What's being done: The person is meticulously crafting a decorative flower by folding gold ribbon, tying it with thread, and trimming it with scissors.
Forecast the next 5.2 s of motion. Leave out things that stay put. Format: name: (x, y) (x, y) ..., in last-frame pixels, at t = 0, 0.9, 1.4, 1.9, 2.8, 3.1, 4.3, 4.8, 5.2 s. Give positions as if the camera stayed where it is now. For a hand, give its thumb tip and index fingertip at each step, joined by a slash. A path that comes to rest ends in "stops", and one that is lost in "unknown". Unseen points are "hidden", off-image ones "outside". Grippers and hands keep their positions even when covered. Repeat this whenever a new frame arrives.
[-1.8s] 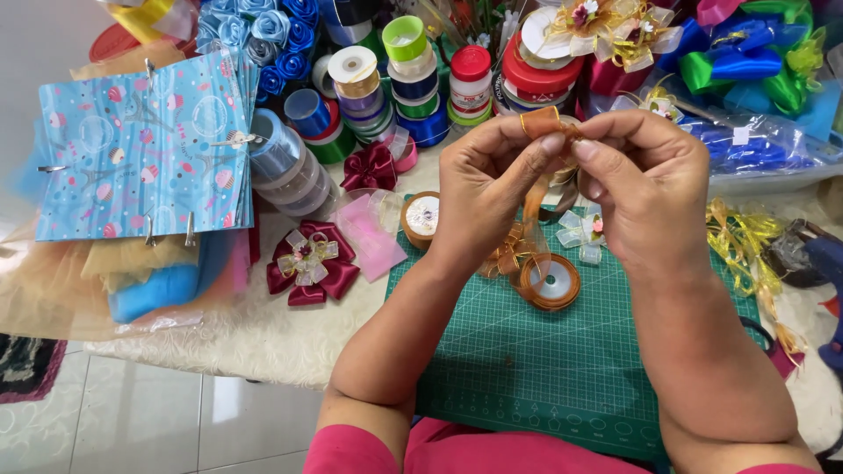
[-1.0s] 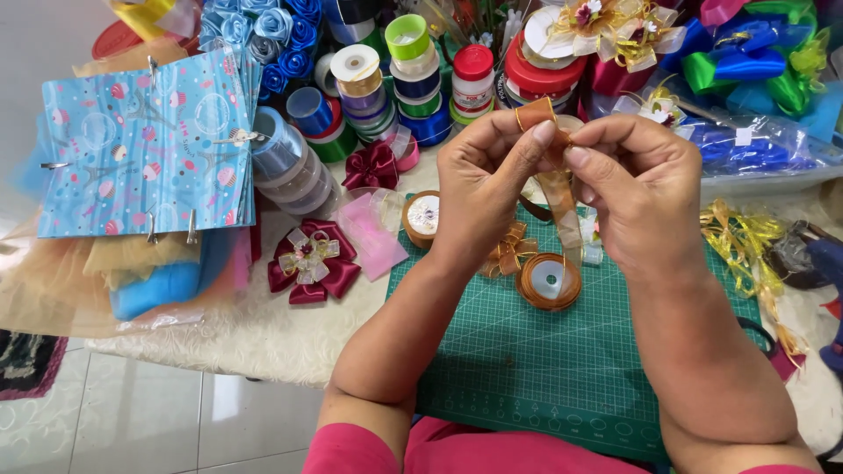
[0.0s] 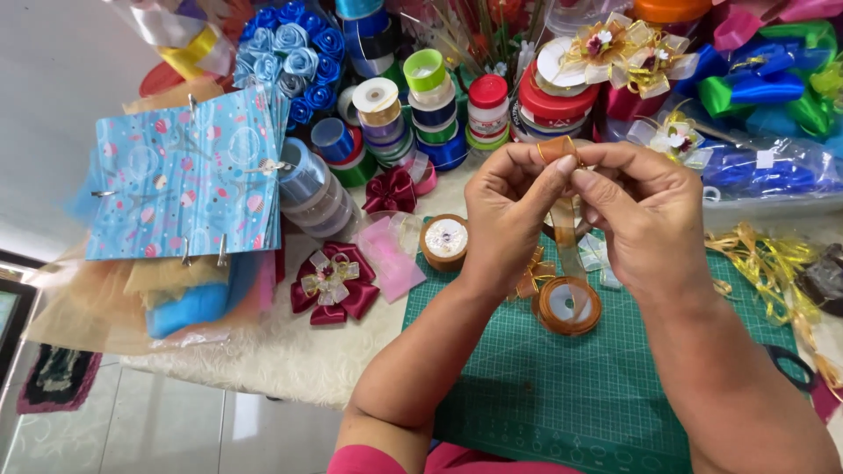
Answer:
sheer gold ribbon: (564, 155) (553, 154) (556, 155) (554, 155) (557, 158) (553, 150) (546, 149) (546, 150) (537, 151)
left hand: (570, 166)/(557, 167) (546, 155)/(550, 140) (558, 159)/(553, 143) (552, 156)/(551, 145) (558, 159)/(555, 148) (556, 157)/(555, 145) (544, 160)/(545, 145) (543, 157)/(546, 143) (534, 152)/(535, 145)
right hand: (577, 173)/(575, 155) (569, 181)/(566, 160) (570, 174)/(567, 160) (568, 178)/(573, 169) (570, 179)/(579, 168) (570, 177)/(569, 159) (565, 178)/(565, 168) (564, 179)/(559, 159) (562, 188)/(560, 168)

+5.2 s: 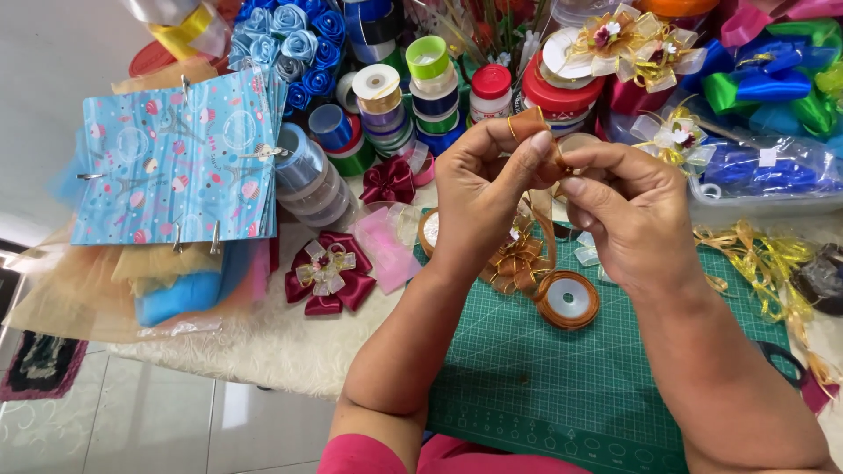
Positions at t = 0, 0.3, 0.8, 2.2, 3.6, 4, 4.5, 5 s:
sheer gold ribbon: (545, 140) (552, 141) (556, 139) (562, 141) (566, 137) (559, 142) stops
left hand: (544, 140)/(544, 133) (550, 142)/(552, 136) (558, 148)/(557, 139) (560, 147)/(561, 137) (549, 136)/(570, 119) (553, 143)/(555, 132) (568, 153)/(563, 141) (558, 145)/(557, 139)
right hand: (569, 179)/(568, 158) (573, 181)/(576, 164) (577, 171)/(582, 163) (573, 170)/(575, 149) (587, 167)/(586, 145) (577, 171)/(574, 151) (582, 164)/(585, 154) (580, 173)/(581, 162)

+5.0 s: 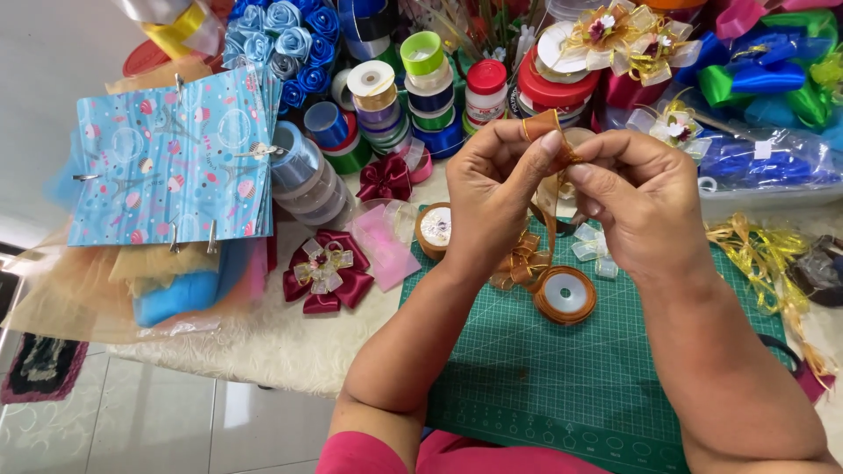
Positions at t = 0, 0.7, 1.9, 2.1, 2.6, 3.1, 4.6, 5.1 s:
left hand: (552, 143)/(551, 136) (565, 148)/(559, 126) (560, 148)/(558, 126) (558, 146)/(557, 134) (551, 140)/(549, 129) (564, 145)/(555, 131) (561, 142)/(555, 133) (572, 142)/(573, 112)
right hand: (574, 170)/(575, 159) (578, 162)/(575, 142) (577, 161)/(573, 141) (576, 162)/(575, 143) (570, 170)/(570, 151) (571, 162)/(574, 138) stops

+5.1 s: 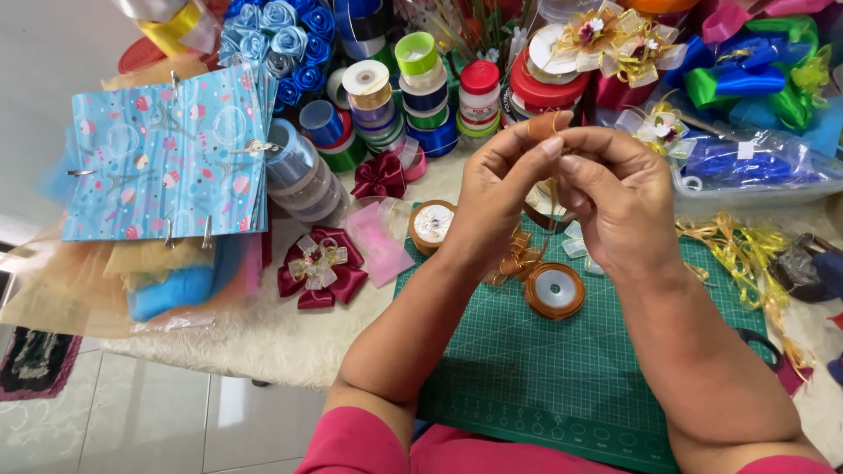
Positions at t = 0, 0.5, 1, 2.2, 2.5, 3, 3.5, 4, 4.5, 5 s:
sheer gold ribbon: (553, 134) (544, 139) (556, 137) (532, 145) (537, 137) (545, 134) (544, 132) (545, 140) stops
left hand: (558, 138)/(560, 109) (547, 136)/(545, 119) (557, 150)/(560, 136) (534, 128)/(532, 119) (535, 129)/(535, 120) (539, 135)/(539, 124) (555, 143)/(547, 114) (541, 142)/(550, 121) (541, 148)/(544, 127) (548, 152)/(548, 133)
right hand: (558, 158)/(557, 137) (554, 162)/(554, 139) (570, 154)/(570, 140) (540, 162)/(545, 149) (543, 161)/(547, 148) (545, 161)/(551, 149) (553, 153)/(559, 137) (564, 165)/(563, 146) (569, 176)/(566, 150) (569, 170)/(567, 149)

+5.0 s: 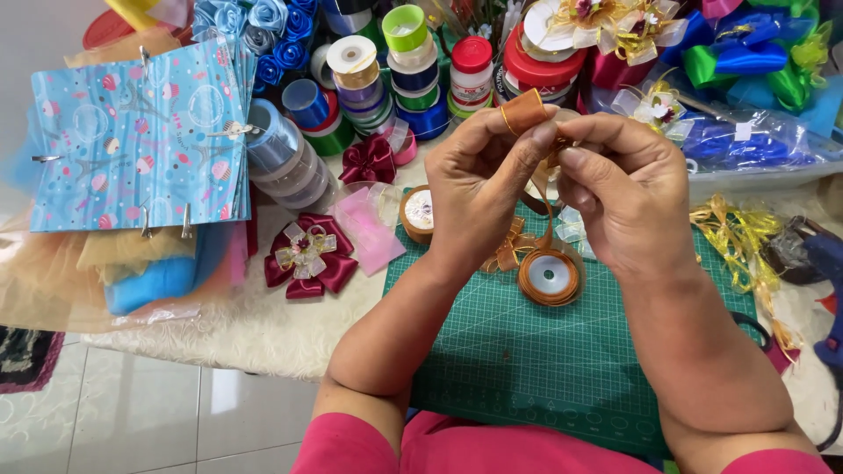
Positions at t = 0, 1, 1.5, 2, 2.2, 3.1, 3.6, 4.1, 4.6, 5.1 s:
left hand: (546, 133)/(546, 113) (545, 132)/(544, 114) (551, 129)/(553, 96) (533, 126)/(533, 97) (536, 131)/(533, 109) (554, 134)/(553, 122) (537, 121)/(536, 113) (534, 117)/(529, 111) (542, 122)/(539, 114) (543, 128)/(546, 106)
right hand: (567, 152)/(566, 131) (566, 158)/(569, 143) (568, 149)/(565, 128) (562, 153)/(561, 131) (560, 154)/(560, 133) (562, 140)/(560, 112) (560, 141)/(555, 120) (560, 149)/(557, 128) (562, 151)/(563, 133) (566, 148)/(570, 134)

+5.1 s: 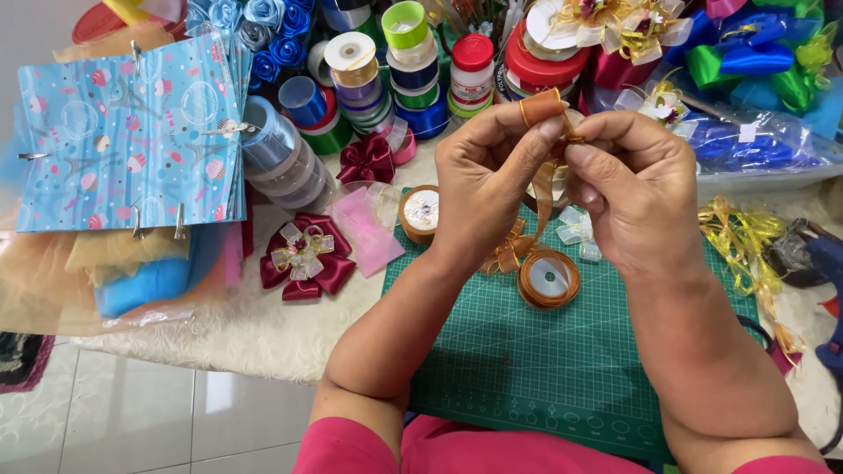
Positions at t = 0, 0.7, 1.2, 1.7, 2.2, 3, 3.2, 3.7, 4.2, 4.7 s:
sheer gold ribbon: (553, 118) (571, 125) (555, 114) (551, 119) (555, 118) (558, 118) (563, 122) (539, 121) (551, 115) (546, 126)
left hand: (552, 130)/(555, 107) (576, 144)/(573, 125) (552, 130)/(543, 124) (545, 123)/(535, 131) (553, 126)/(535, 135) (561, 130)/(541, 144) (550, 120)/(566, 118) (536, 117)/(538, 95) (556, 129)/(556, 114) (545, 120)/(544, 108)
right hand: (574, 150)/(578, 136) (583, 134)/(594, 113) (571, 139)/(573, 116) (569, 148)/(572, 125) (566, 147)/(571, 129) (577, 138)/(572, 118) (579, 138)/(581, 116) (563, 147)/(556, 125) (569, 141)/(566, 120) (569, 153)/(564, 127)

